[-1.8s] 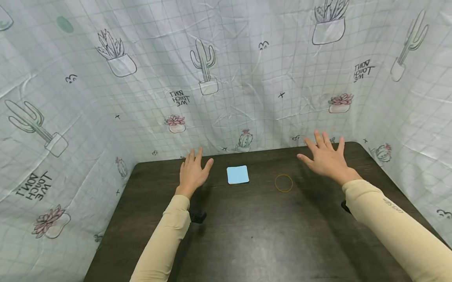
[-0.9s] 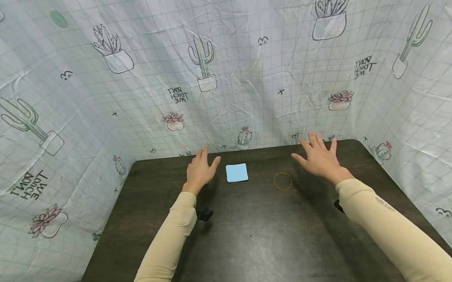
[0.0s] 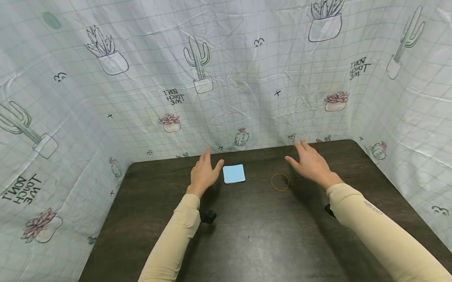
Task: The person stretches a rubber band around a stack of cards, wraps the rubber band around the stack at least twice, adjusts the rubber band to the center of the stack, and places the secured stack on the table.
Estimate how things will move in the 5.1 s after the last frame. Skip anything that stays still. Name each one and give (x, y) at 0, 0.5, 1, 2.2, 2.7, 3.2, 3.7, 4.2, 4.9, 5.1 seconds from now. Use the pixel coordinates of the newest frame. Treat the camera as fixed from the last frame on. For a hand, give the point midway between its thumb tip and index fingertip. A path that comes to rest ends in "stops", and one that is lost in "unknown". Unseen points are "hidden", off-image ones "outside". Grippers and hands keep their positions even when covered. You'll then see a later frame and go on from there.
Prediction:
left hand: (224, 153) (226, 155) (229, 157) (234, 163) (235, 165) (236, 169) stops
right hand: (297, 150) (294, 154) (294, 157) (288, 166) (286, 170) (284, 174) stops

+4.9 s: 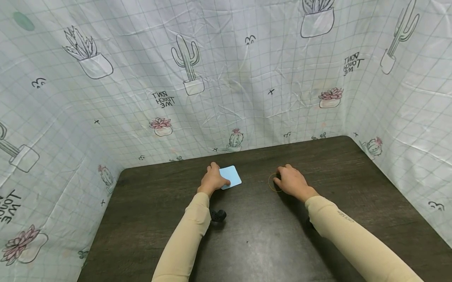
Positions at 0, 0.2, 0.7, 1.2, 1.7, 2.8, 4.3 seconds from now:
stack of light blue cards: (230, 177) (230, 176) (230, 176) (230, 176) (233, 173) (233, 166) (230, 166)
left hand: (233, 175) (232, 175) (230, 171) (231, 171) (235, 172) (234, 164) (230, 164)

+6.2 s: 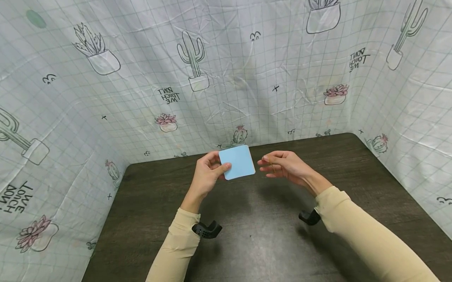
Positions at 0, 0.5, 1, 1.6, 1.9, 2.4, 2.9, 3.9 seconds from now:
stack of light blue cards: (237, 162) (240, 163) (240, 164) (240, 163) (239, 161) (237, 159) (232, 155) (231, 154)
yellow rubber band: (264, 165) (254, 155) (245, 150) (246, 152) (244, 153) (244, 155) (242, 159) (239, 174)
right hand: (270, 160) (258, 149) (251, 151) (250, 156) (250, 160) (251, 166) (254, 181) (247, 218)

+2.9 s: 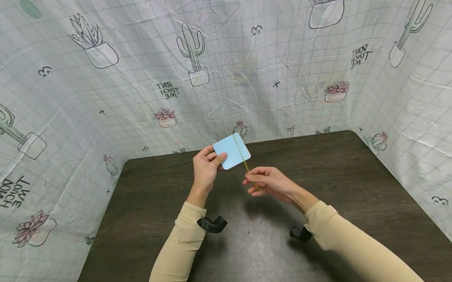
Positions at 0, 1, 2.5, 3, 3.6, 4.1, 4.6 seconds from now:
stack of light blue cards: (232, 151) (231, 151) (225, 146) (227, 150) (236, 160) (241, 169) (242, 170)
yellow rubber band: (242, 155) (238, 170) (240, 159) (240, 162) (246, 165) (247, 173) (248, 171)
left hand: (232, 150) (232, 151) (226, 146) (229, 150) (237, 157) (241, 164) (244, 164)
right hand: (254, 178) (247, 215) (259, 162) (259, 162) (260, 163) (258, 161) (253, 164)

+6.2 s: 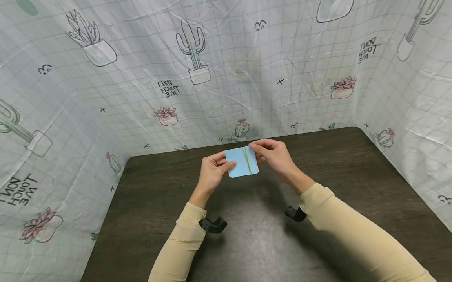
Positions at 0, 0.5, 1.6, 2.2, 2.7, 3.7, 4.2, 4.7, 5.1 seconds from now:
stack of light blue cards: (242, 161) (244, 169) (232, 159) (242, 161) (241, 159) (243, 166) (244, 168) (242, 164) (238, 164)
yellow rubber band: (247, 161) (250, 170) (237, 159) (241, 161) (241, 159) (244, 166) (245, 168) (242, 164) (238, 164)
right hand: (258, 145) (251, 153) (254, 169) (248, 176) (251, 176) (253, 153) (251, 154) (252, 152) (257, 158)

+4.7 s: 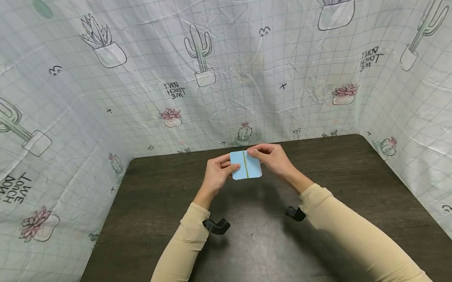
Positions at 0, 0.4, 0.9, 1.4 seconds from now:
left hand: (247, 159) (243, 160) (243, 162) (244, 171)
right hand: (256, 152) (260, 159) (266, 162) (266, 166)

